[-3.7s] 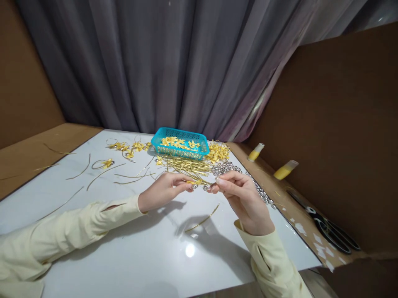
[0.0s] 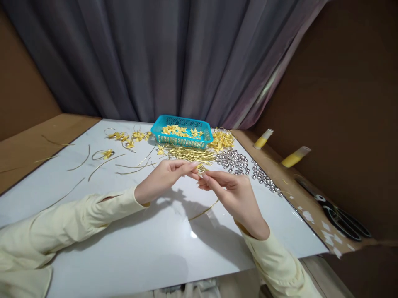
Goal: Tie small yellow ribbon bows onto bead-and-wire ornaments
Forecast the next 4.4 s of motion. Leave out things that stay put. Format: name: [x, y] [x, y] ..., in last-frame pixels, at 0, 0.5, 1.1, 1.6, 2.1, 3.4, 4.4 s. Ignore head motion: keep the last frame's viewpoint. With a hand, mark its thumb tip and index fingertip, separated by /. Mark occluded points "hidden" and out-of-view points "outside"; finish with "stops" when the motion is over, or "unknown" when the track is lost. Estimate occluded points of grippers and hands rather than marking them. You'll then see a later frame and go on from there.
left hand: [199, 164]/[200, 177] [195, 170]/[194, 182] [197, 173]/[198, 182] [195, 168]/[194, 180] [192, 162]/[194, 174] [193, 165]/[194, 180] [190, 173]/[190, 181]
right hand: [205, 177]/[199, 183] [203, 182]/[197, 186] [203, 181]/[196, 185] [203, 183]/[196, 188] [207, 177]/[201, 182] [200, 178]/[200, 187] [197, 181]/[198, 191]

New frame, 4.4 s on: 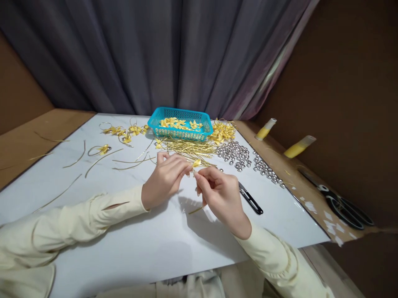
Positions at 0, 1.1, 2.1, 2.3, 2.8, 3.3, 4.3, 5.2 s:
yellow ribbon bow with silver bead and wire: [196, 164] [197, 165] [204, 171] [204, 173] [197, 159] [197, 159] [201, 184] [204, 189]
left hand: [188, 167]/[189, 175] [187, 174]/[194, 179] [187, 182]/[198, 175] [184, 181]/[199, 180] [189, 161]/[193, 162] [192, 161]/[194, 167] [197, 182]/[199, 189] [196, 188]/[203, 193]
right hand: [196, 175]/[197, 185] [200, 179]/[196, 185] [197, 178]/[196, 189] [201, 179]/[198, 192] [196, 173]/[199, 166] [198, 171]/[217, 155] [197, 170]/[205, 153] [198, 177]/[201, 165]

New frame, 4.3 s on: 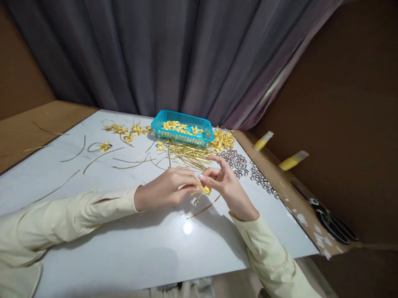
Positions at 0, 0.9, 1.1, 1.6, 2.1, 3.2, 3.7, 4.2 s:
yellow ribbon bow with silver bead and wire: [203, 190] [205, 195] [205, 197] [205, 190] [202, 181] [202, 189] [201, 172] [198, 170]
left hand: [200, 188]/[200, 195] [198, 193]/[204, 199] [196, 195]/[205, 200] [200, 188]/[202, 194] [198, 178]/[197, 184] [199, 187]/[200, 191] [200, 172]/[196, 180] [196, 172]/[196, 177]
right hand: [201, 176]/[207, 160] [200, 182]/[202, 170] [199, 185]/[202, 172] [197, 172]/[199, 177] [200, 182]/[195, 175] [206, 173]/[199, 169] [204, 185]/[213, 187] [189, 184]/[203, 170]

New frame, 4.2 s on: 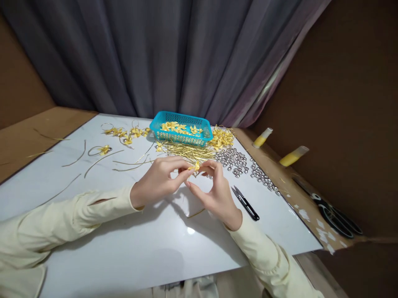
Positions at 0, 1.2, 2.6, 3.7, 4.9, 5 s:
yellow ribbon bow with silver bead and wire: [196, 168] [194, 168] [195, 169] [177, 181] [179, 185] [180, 186]
left hand: [193, 170]/[194, 175] [193, 169]/[188, 177] [197, 169]/[190, 178] [176, 179]/[172, 191] [177, 183]/[170, 193] [177, 183]/[171, 194]
right hand: [188, 183]/[200, 168] [197, 177]/[201, 170] [201, 172]/[206, 171] [181, 182]/[190, 177] [177, 188]/[180, 188] [181, 184]/[181, 190]

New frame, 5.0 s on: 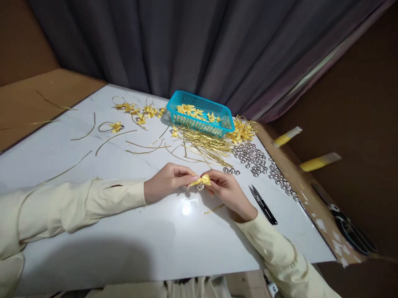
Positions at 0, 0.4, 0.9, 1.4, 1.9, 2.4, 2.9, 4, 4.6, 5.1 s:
yellow ribbon bow with silver bead and wire: [201, 181] [203, 183] [201, 183] [200, 182] [204, 178] [201, 184] [202, 187] [202, 190] [204, 188] [197, 180]
left hand: [201, 179]/[193, 189] [201, 181]/[196, 189] [198, 179]/[194, 189] [199, 179]/[197, 189] [199, 180]/[197, 188] [200, 185]/[196, 193] [200, 186]/[197, 193] [201, 188]/[192, 198] [203, 186]/[198, 192] [207, 186]/[210, 187]
right hand: [202, 179]/[201, 185] [205, 179]/[199, 183] [207, 176]/[207, 164] [203, 185]/[201, 171] [202, 185]/[202, 179] [203, 189]/[201, 184] [212, 185]/[207, 191] [211, 185]/[207, 190] [201, 194]/[199, 169] [195, 191]/[195, 174]

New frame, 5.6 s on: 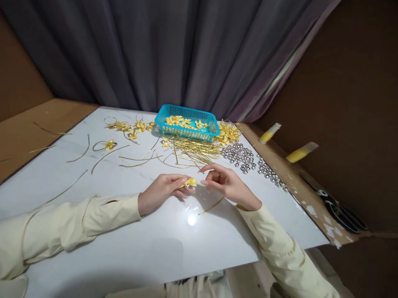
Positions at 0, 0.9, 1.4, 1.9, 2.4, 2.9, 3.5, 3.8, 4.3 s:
yellow ribbon bow with silver bead and wire: [190, 183] [189, 193] [190, 198] [190, 195] [191, 195] [191, 195] [192, 196] [189, 195] hidden
short gold cord strand: [212, 207] [211, 206] [198, 201] [191, 217] [196, 207] [199, 210] [201, 214] [199, 228] [194, 218]
left hand: [191, 179]/[194, 180] [187, 188]/[194, 185] [194, 204]/[204, 194] [189, 187]/[187, 196] [192, 187]/[197, 193] [187, 193]/[200, 191] [190, 194]/[187, 202] [194, 210]/[191, 219] [194, 210]/[196, 209]
right hand: [202, 181]/[200, 173] [222, 204]/[219, 198] [206, 202]/[207, 204] [195, 231]/[189, 230] [202, 216]/[202, 225] [207, 207]/[201, 218] [212, 211]/[211, 218] [206, 221]/[207, 225] [204, 220]/[204, 229]

